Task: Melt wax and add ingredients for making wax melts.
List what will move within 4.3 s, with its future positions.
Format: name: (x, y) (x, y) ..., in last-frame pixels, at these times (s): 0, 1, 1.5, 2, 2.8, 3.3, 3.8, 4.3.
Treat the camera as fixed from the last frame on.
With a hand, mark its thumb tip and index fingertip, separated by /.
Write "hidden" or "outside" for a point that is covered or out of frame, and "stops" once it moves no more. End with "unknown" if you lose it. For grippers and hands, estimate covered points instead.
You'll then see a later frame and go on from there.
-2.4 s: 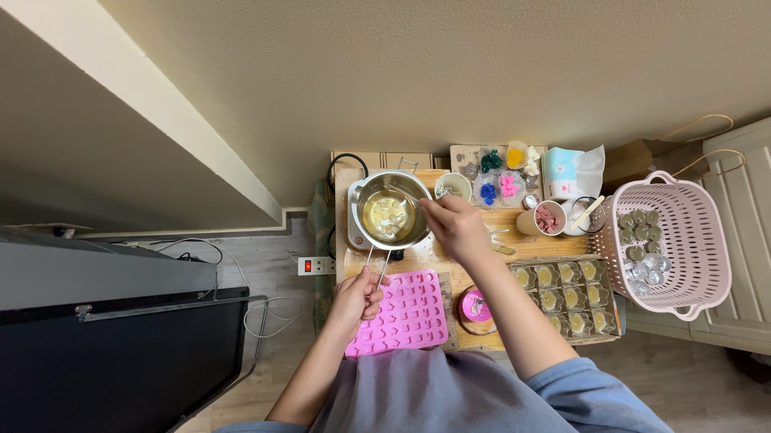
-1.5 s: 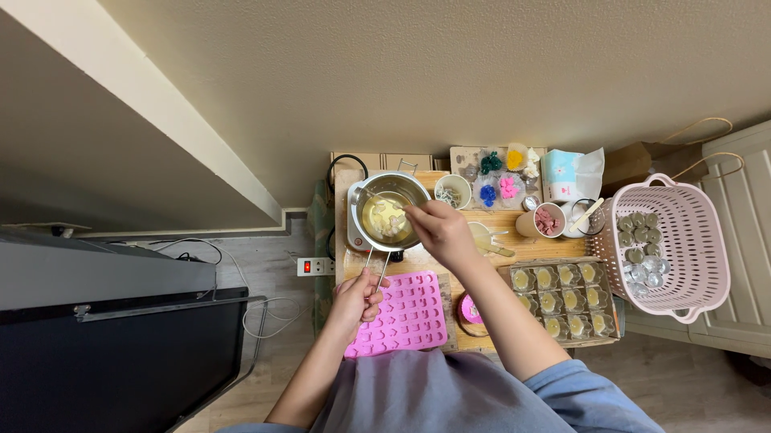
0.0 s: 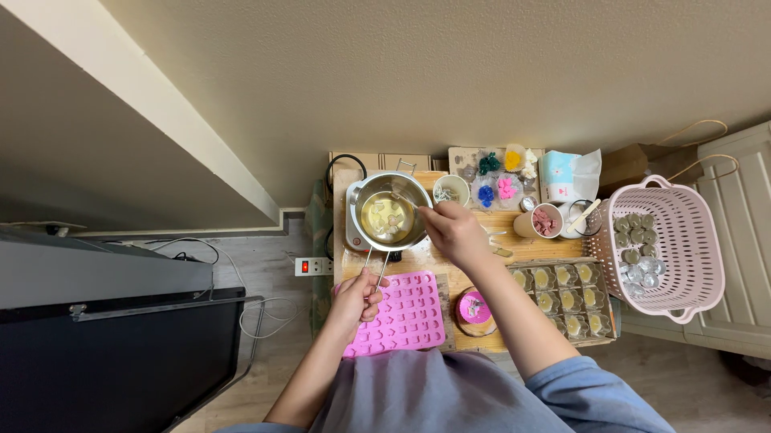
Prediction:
wooden stirring stick: (407, 200) (408, 210) (402, 216) (396, 223) (401, 217) (405, 235) (408, 232) (410, 220)
left hand: (364, 269)/(386, 286) (364, 269)/(387, 287) (367, 270)/(388, 286) (382, 275)/(366, 267) (361, 254)/(341, 247) (360, 252)/(341, 232) (357, 249)/(342, 226) (388, 275)/(382, 284)
right hand: (422, 219)/(421, 211) (426, 224)/(425, 218) (417, 228)/(418, 224) (411, 233)/(412, 229) (414, 228)/(414, 226) (423, 242)/(419, 239) (427, 240)/(427, 239) (427, 230)/(429, 229)

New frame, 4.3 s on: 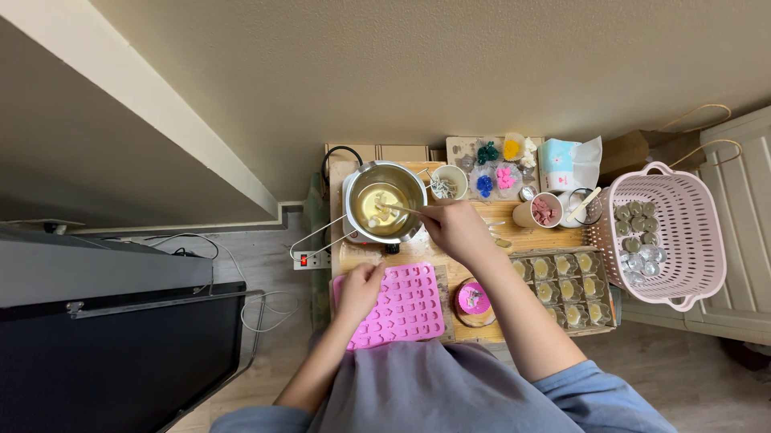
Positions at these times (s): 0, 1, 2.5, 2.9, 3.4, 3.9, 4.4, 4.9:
left hand: (383, 266)/(378, 275) (389, 248)/(392, 254) (344, 244)/(325, 236) (348, 247)/(336, 223) stops
right hand: (421, 219)/(422, 218) (428, 217)/(427, 211) (432, 215)/(433, 214) (410, 209)/(408, 206) (405, 217)/(402, 212) (412, 221)/(409, 218) (415, 225)/(411, 223) (429, 223)/(430, 224)

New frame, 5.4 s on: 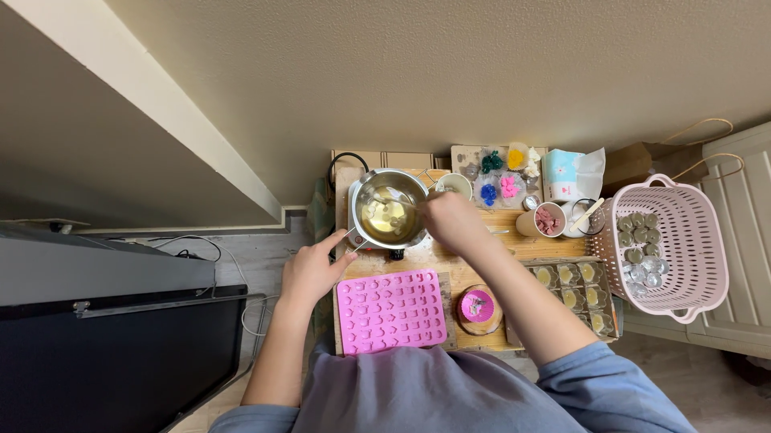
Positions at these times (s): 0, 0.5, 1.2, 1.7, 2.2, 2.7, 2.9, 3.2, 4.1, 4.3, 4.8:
wooden stirring stick: (412, 204) (409, 212) (414, 225) (410, 223) (410, 223) (411, 213) (416, 218) (409, 224) (414, 207) (410, 226) (411, 228)
right hand: (424, 215)/(426, 217) (426, 221)/(426, 222) (437, 225)/(441, 230) (434, 223)/(435, 226) (434, 225)/(434, 226) (431, 217)/(430, 217) (441, 222)/(443, 225) (419, 231)/(418, 228) (442, 217)/(440, 217) (433, 230)/(435, 231) (430, 230)/(430, 233)

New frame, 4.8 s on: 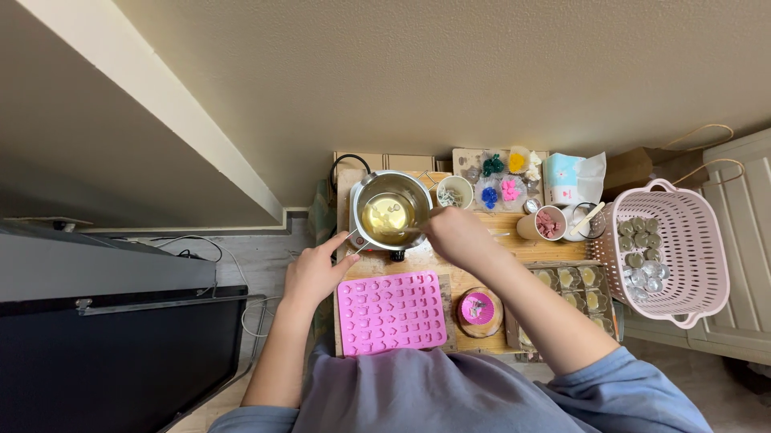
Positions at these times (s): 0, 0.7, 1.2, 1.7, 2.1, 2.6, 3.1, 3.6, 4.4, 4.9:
wooden stirring stick: (412, 229) (416, 206) (410, 226) (405, 225) (408, 227) (410, 226) (411, 220) (410, 219) (417, 214) (421, 204)
right hand: (431, 231)/(431, 235) (433, 212)/(444, 218) (430, 240)/(424, 230) (426, 239)/(413, 228) (430, 245)/(422, 236) (433, 244)/(424, 234) (430, 237)/(427, 228) (431, 237)/(424, 229) (436, 229)/(435, 222) (440, 218)/(439, 214)

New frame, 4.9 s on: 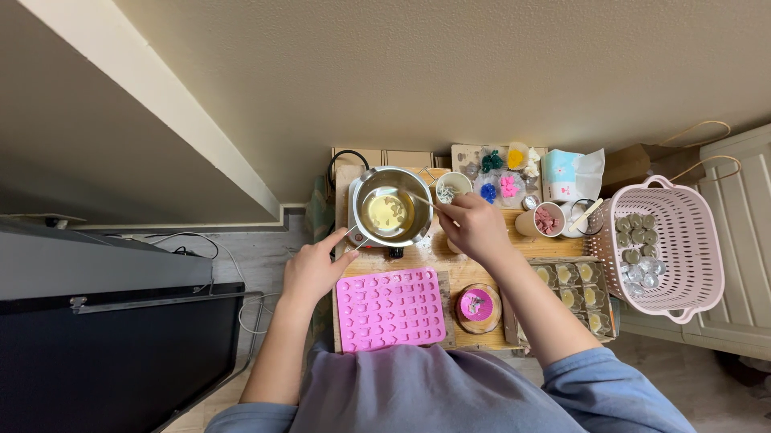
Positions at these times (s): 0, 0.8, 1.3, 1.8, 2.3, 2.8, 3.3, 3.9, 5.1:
wooden stirring stick: (422, 200) (424, 205) (426, 200) (427, 199) (425, 209) (412, 178) (418, 190) (419, 191) (400, 175)
right hand: (441, 213)/(440, 209) (445, 219)/(445, 215) (448, 218)/(448, 213) (449, 215)/(453, 214) (445, 220)/(448, 220) (425, 169)/(429, 170) (437, 186)/(434, 181) (442, 179)/(431, 177) (432, 171)/(423, 166)

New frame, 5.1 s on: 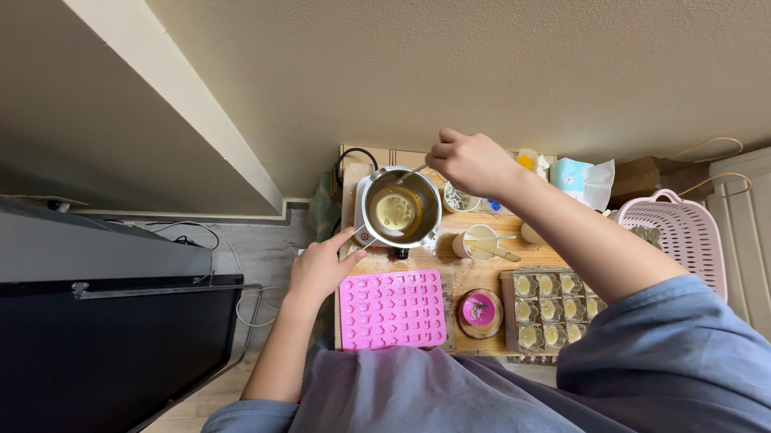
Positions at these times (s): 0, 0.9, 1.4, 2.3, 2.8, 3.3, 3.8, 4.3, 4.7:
wooden stirring stick: (412, 172) (412, 172) (423, 180) (422, 195) (419, 220) (411, 222) (409, 217) (409, 217) (420, 210)
right hand: (444, 169)/(436, 164) (442, 166)/(435, 162) (449, 170)/(449, 169) (437, 216)/(429, 214) (432, 231)/(426, 226) (434, 231)/(439, 232) (423, 228)/(435, 229) (424, 224)/(434, 229) (438, 221)/(447, 224)

